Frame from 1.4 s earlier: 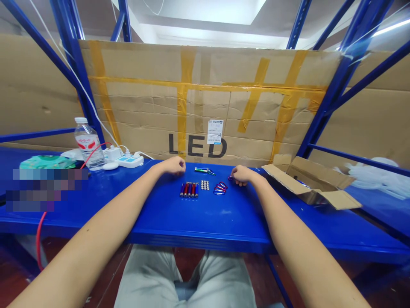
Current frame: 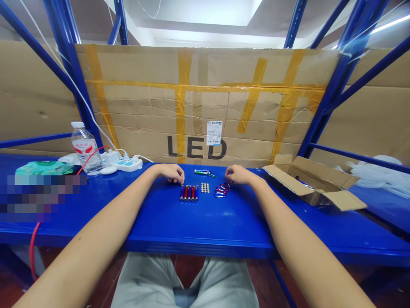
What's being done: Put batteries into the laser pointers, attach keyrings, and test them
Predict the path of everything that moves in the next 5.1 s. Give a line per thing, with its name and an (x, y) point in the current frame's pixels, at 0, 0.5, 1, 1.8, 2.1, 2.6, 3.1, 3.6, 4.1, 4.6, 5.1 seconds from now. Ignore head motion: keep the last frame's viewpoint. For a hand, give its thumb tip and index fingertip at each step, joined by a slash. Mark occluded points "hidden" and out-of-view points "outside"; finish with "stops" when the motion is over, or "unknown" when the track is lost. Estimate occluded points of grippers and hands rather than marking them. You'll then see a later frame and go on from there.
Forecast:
green laser pointer: (201, 172) (201, 172) (201, 172) (201, 174) (200, 175) (199, 173) (205, 162) (205, 164) (204, 165) (203, 169) (201, 171)
green keyring clip: (211, 175) (211, 175) (211, 175) (211, 175) (210, 176) (209, 175) (211, 163) (211, 166) (210, 168) stops
left hand: (181, 183)/(182, 184) (183, 185)/(182, 184) (189, 172)/(189, 174) (197, 175)/(202, 175) (192, 175)/(199, 175) (193, 173)/(198, 173) (202, 164)/(210, 162) (208, 166)/(213, 164) (205, 167)/(206, 166) (205, 168)/(205, 171) (205, 168)/(203, 175)
right hand: (229, 178)/(226, 180) (226, 178)/(226, 180) (225, 174)/(222, 177) (214, 177)/(208, 177) (212, 177)/(206, 178) (209, 176)/(204, 175) (208, 163)/(209, 167) (209, 166)/(210, 171) (210, 168)/(212, 173) (210, 170)/(209, 171) (210, 169)/(208, 170)

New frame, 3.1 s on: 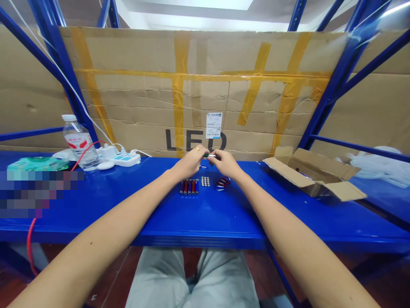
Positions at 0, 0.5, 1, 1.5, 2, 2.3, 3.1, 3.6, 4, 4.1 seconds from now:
green laser pointer: (205, 155) (206, 157) (204, 158) (203, 162) (202, 164) (202, 165) (201, 169) (199, 165) (200, 168) (200, 168)
green keyring clip: (211, 157) (211, 159) (211, 161) (211, 163) (211, 163) (212, 163) (215, 166) (212, 167) hidden hidden
left hand: (202, 157)/(210, 155) (209, 160)/(213, 157) (206, 160)/(206, 159) (206, 162)/(206, 165) (206, 162)/(204, 169) (205, 162)/(203, 168) (200, 172)/(201, 173) (199, 167)/(201, 169) (200, 170)/(202, 173) (201, 171)/(202, 173)
right hand: (208, 156)/(210, 160) (209, 159)/(211, 164) (210, 161)/(212, 166) (210, 163)/(209, 165) (211, 163)/(209, 163) (213, 162)/(212, 164) (217, 167)/(212, 167) (218, 170)/(207, 169) stops

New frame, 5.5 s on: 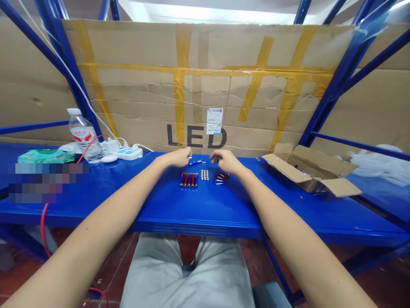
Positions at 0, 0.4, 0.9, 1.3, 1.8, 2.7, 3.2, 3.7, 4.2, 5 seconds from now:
green laser pointer: (189, 157) (184, 163) (178, 170) (172, 176) (176, 179) (176, 179) stops
green keyring clip: (216, 159) (215, 160) (215, 160) (215, 161) (214, 163) (215, 163) (214, 163) (214, 163) (215, 163) (208, 156)
left hand: (189, 161)/(192, 159) (174, 169)/(176, 170) (177, 171)/(177, 170) (177, 176)/(177, 174) (180, 177)/(179, 174) (180, 178)/(179, 175) (179, 177)/(181, 174) (181, 177)/(183, 174) (184, 168)/(183, 166) (205, 158)/(206, 157)
right hand: (223, 163)/(210, 160) (222, 164)/(210, 162) (221, 165)/(210, 164) (221, 165)/(210, 165) (221, 166)/(209, 166) (221, 167)/(210, 167) (221, 167)/(209, 168) (221, 168)/(210, 168) (220, 167)/(210, 167) (207, 158)/(209, 154)

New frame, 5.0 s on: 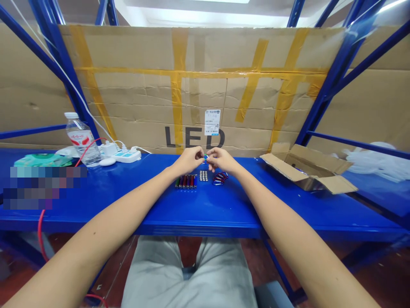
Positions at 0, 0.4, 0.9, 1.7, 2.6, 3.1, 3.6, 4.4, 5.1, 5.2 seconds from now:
blue laser pointer: (192, 164) (192, 164) (192, 164) (192, 164) (192, 164) (192, 164) (192, 164) (193, 160) (192, 150) (199, 150)
green keyring clip: (206, 157) (206, 156) (207, 157) (230, 165) (229, 174) (229, 173) (229, 174) hidden hidden hidden
blue keyring clip: (201, 163) (201, 163) (201, 163) (201, 163) (201, 163) (201, 163) (201, 163) (202, 163) (202, 154) (202, 152)
left hand: (203, 160)/(204, 159) (202, 157)/(203, 156) (201, 156)/(204, 156) (192, 159)/(196, 159) (187, 161)/(189, 162) (178, 171)/(179, 172) (178, 175)/(178, 175) (196, 163)/(199, 164) (192, 152)/(195, 151) (199, 152)/(203, 150)
right hand: (205, 159)/(207, 155) (206, 157)/(208, 157) (210, 158)/(208, 159) (232, 168)/(228, 167) (232, 174)/(229, 174) (231, 171)/(228, 171) (230, 172)/(228, 172) (213, 162)/(208, 163) (206, 160)/(204, 154) (203, 156)/(202, 149)

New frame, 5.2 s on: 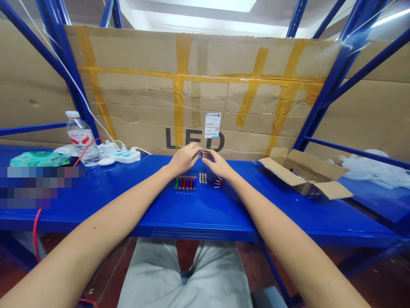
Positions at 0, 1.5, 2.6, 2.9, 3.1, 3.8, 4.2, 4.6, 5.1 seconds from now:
blue laser pointer: (199, 152) (199, 158) hidden hidden hidden (195, 160) (196, 162) hidden hidden
blue keyring clip: (202, 154) (212, 160) (213, 164) (213, 164) (214, 165) (209, 163) stops
left hand: (199, 154)/(203, 153) (200, 162)/(202, 162) (197, 169)/(200, 169) (196, 168)/(199, 170) (195, 169)/(198, 169) (196, 166)/(198, 164) (200, 168)/(200, 167) (201, 169)/(200, 169) (202, 171)/(202, 170)
right hand: (203, 159)/(201, 152) (211, 160)/(211, 165) (212, 164)/(212, 169) (211, 165)/(212, 169) (211, 165)/(212, 169) (208, 163)/(206, 166) stops

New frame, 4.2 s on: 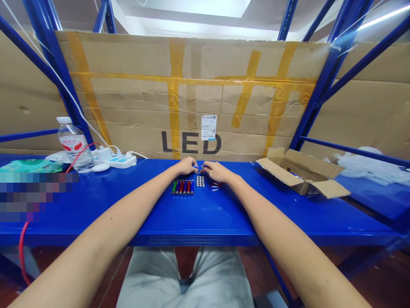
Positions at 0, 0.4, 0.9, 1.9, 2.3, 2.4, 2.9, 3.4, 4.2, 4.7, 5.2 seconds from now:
blue laser pointer: (193, 165) hidden hidden hidden hidden hidden (156, 182) (161, 184) (170, 187) stops
left hand: (197, 171)/(197, 170) (198, 172)/(198, 172) (200, 174)/(200, 173) (201, 173)/(201, 171) (187, 169)/(188, 170) (182, 171)/(184, 171) (166, 181)/(165, 180) (166, 182)/(166, 179) (171, 185)/(170, 181) (201, 168)/(198, 165) (200, 169)/(201, 164)
right hand: (205, 168)/(203, 171) (205, 168)/(204, 172) (206, 168)/(205, 172) (208, 167)/(207, 171) (206, 169)/(205, 173) (207, 168)/(205, 172) (208, 166)/(208, 171) (209, 167)/(208, 172) (208, 169)/(208, 173) (201, 169)/(203, 176) (194, 173)/(196, 177)

